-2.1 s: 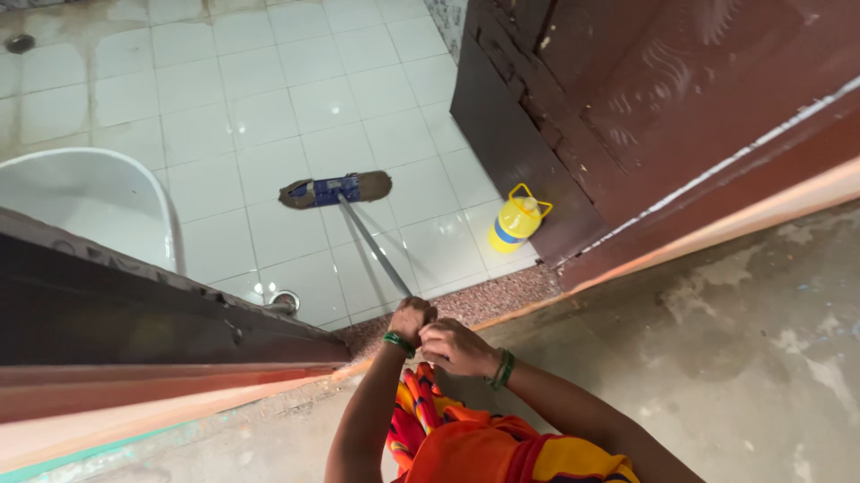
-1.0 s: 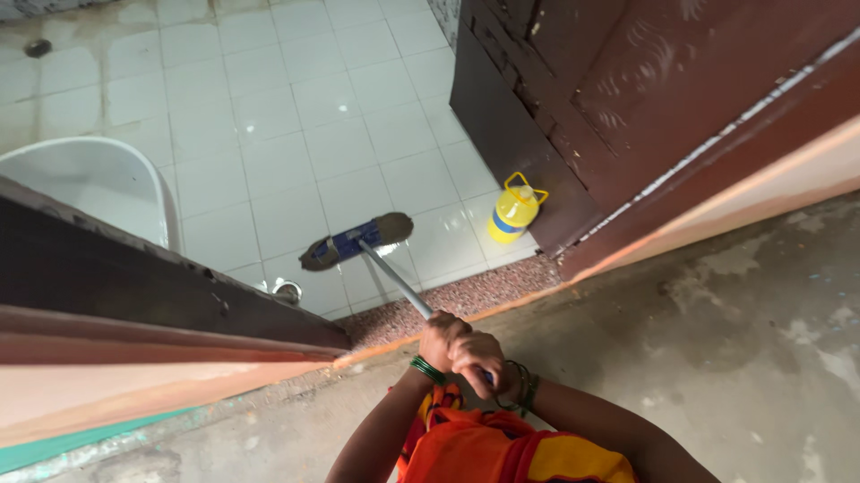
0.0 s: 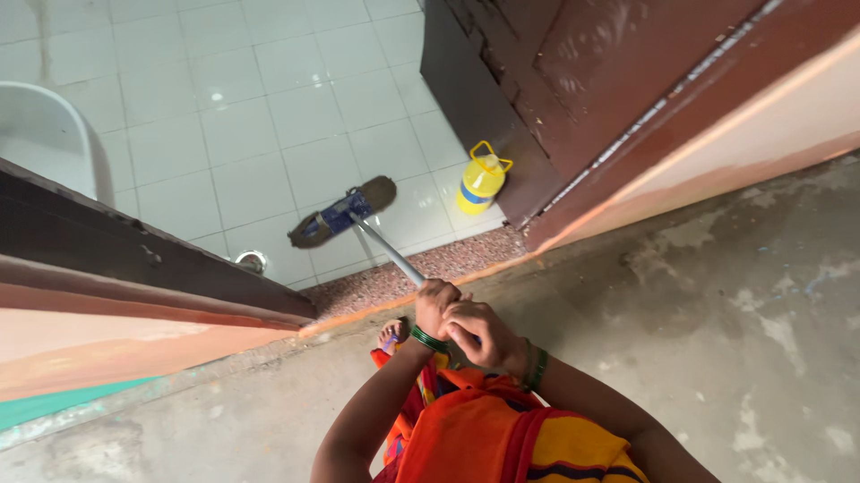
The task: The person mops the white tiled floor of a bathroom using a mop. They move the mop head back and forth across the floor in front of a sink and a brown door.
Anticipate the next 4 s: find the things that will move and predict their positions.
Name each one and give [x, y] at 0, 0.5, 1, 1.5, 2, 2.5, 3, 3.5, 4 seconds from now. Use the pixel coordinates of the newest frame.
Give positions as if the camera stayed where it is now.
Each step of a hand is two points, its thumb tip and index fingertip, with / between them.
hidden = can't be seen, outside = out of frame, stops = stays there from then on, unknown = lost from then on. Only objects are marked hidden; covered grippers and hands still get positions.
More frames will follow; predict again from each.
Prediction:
flat mop with blue head and grey handle: [355, 217] [418, 220] [387, 104] [386, 149] [384, 259] [342, 176] [312, 114] [385, 166] [403, 160]
left hand: [469, 294]/[455, 299] [509, 312]/[498, 312] [431, 212]/[430, 213] [455, 275]/[449, 274] [531, 332]/[517, 321] [453, 264]/[446, 255] [407, 221]/[401, 223] [526, 216]/[508, 209] [520, 212]/[511, 203]
right hand: [450, 326]/[446, 333] [493, 335]/[492, 339] [401, 236]/[406, 240] [432, 301]/[437, 300] [548, 337]/[533, 352] [443, 259]/[438, 272] [385, 226]/[385, 234] [526, 200]/[520, 212] [540, 202]/[530, 213]

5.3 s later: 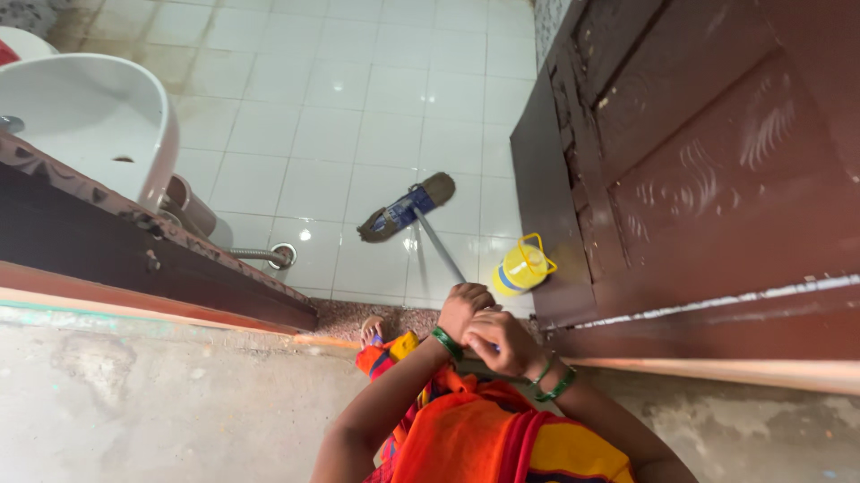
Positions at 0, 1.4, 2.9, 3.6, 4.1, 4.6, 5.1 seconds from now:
flat mop with blue head and grey handle: [417, 212] [464, 151] [378, 153] [363, 287] [307, 191] [290, 144] [350, 248]
left hand: [496, 313]/[490, 305] [485, 278]/[487, 273] [443, 273]/[439, 274] [515, 370]/[512, 346] [419, 278]/[415, 267] [386, 247]/[378, 249] [485, 333]/[478, 318]
right hand: [468, 337]/[471, 343] [462, 287]/[463, 289] [424, 285]/[427, 289] [528, 365]/[514, 378] [395, 278]/[395, 285] [354, 260]/[357, 265] [479, 327]/[472, 339]

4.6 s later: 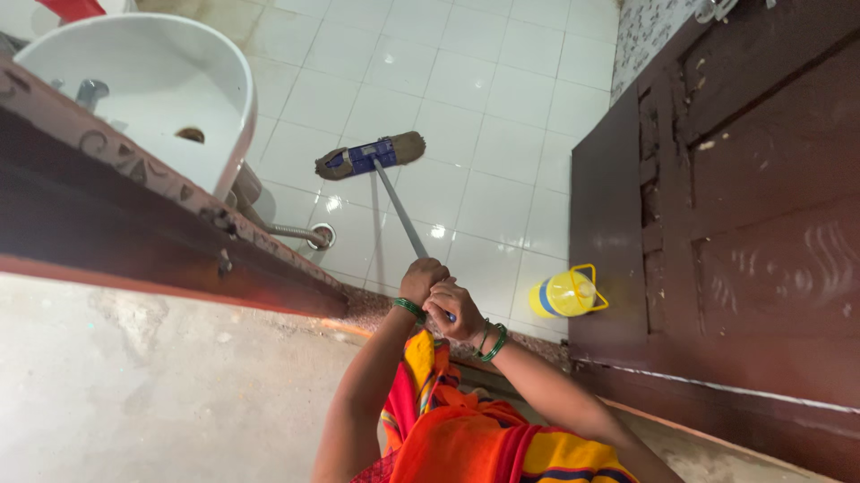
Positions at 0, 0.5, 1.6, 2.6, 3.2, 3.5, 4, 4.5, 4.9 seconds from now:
flat mop with blue head and grey handle: [376, 164] [431, 296] [357, 130] [558, 163] [552, 332] [512, 334] [440, 172] [417, 219] [462, 330]
left hand: [451, 281]/[442, 280] [557, 407]/[551, 388] [439, 208]/[427, 205] [557, 280]/[556, 273] [641, 452]/[615, 432] [629, 432]/[623, 408] [493, 284]/[480, 284] [503, 322]/[492, 319] [601, 430]/[581, 398]
right hand: [430, 305]/[431, 309] [567, 417]/[555, 424] [428, 232]/[435, 237] [559, 271]/[554, 278] outside/[689, 481] [697, 469]/[673, 463] [478, 295]/[469, 299] [506, 347]/[497, 357] [607, 430]/[591, 445]

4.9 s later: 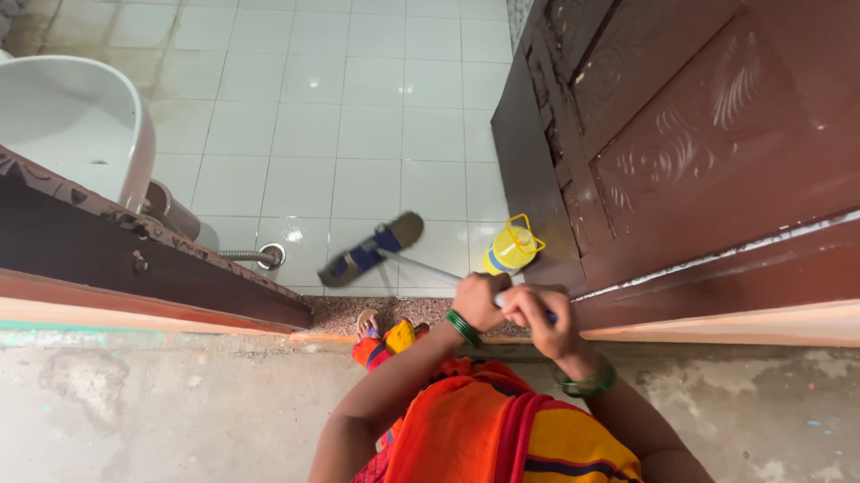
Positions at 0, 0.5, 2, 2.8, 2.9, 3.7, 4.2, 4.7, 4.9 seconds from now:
flat mop with blue head and grey handle: [382, 251] [400, 259] [429, 277] [354, 118] [346, 112] [383, 260] [340, 206] [290, 127] [298, 142]
left hand: [530, 311]/[511, 292] [507, 331]/[496, 319] [544, 349]/[537, 333] [406, 220]/[399, 218] [400, 220]/[392, 219] [514, 336]/[503, 324] [459, 298]/[452, 286] [368, 236]/[363, 234] [389, 259]/[386, 257]
right hand: [520, 294]/[511, 314] [500, 356]/[494, 352] [578, 354]/[561, 360] [374, 226]/[376, 225] [367, 224]/[369, 222] [518, 337]/[508, 347] [454, 308]/[445, 306] [343, 253]/[353, 254] [369, 281]/[377, 283]

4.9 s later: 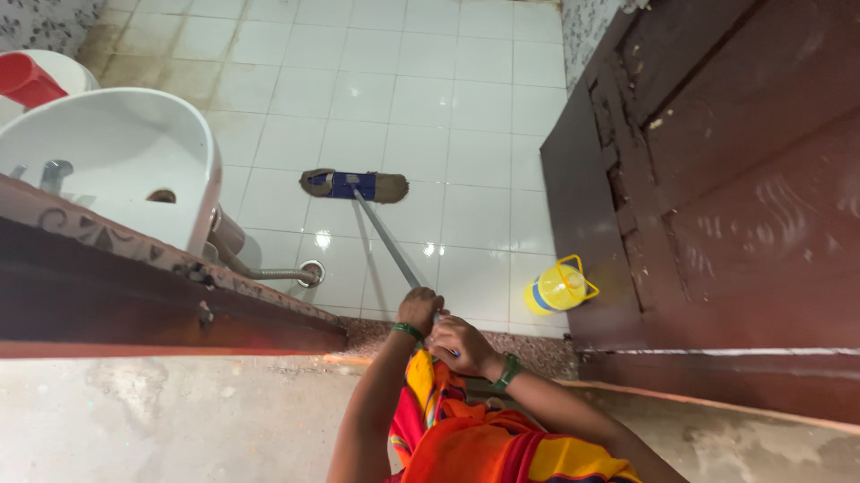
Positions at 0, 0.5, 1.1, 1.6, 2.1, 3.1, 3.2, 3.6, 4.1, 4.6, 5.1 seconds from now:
flat mop with blue head and grey handle: [357, 193] [448, 330] [454, 305] [383, 159] [467, 182] [485, 340] [468, 339] [463, 287] [391, 300] [401, 264] [435, 189]
left hand: [442, 311]/[438, 308] [588, 425]/[572, 400] [555, 387]/[550, 374] [442, 253]/[436, 257] [523, 283]/[512, 281] outside/[517, 465] [487, 464]/[486, 452] [433, 393]/[430, 388] [382, 434]/[376, 425] [392, 396]/[382, 388] [406, 311]/[402, 311]
right hand: [430, 349]/[437, 351] [603, 454]/[589, 459] [581, 464]/[572, 456] [418, 300]/[435, 304] [511, 302]/[508, 310] outside outside [385, 433]/[386, 436] [324, 479]/[315, 480] [340, 432]/[330, 428] [362, 325]/[362, 331]

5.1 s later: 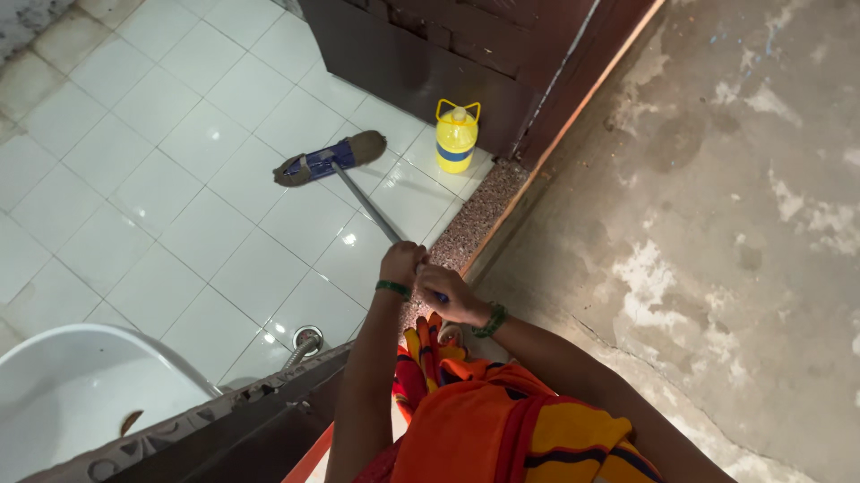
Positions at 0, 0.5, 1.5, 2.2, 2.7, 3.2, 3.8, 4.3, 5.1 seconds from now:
flat mop with blue head and grey handle: [336, 166] [393, 210] [396, 184] [408, 134] [500, 173] [534, 149] [364, 125] [392, 151] [475, 186]
left hand: [425, 258]/[423, 261] [514, 269]/[506, 273] [492, 229]/[487, 234] [491, 190]/[489, 195] [611, 166]/[600, 171] [642, 160]/[627, 156] [483, 153]/[476, 157] [521, 179]/[516, 183] [596, 174]/[583, 173]
right hand: [417, 292]/[421, 296] [534, 295]/[541, 309] [518, 272]/[530, 274] [510, 217]/[513, 222] [661, 160]/[653, 177] [736, 131]/[709, 150] [496, 153]/[496, 163] [549, 188]/[557, 195] [671, 156]/[649, 171]

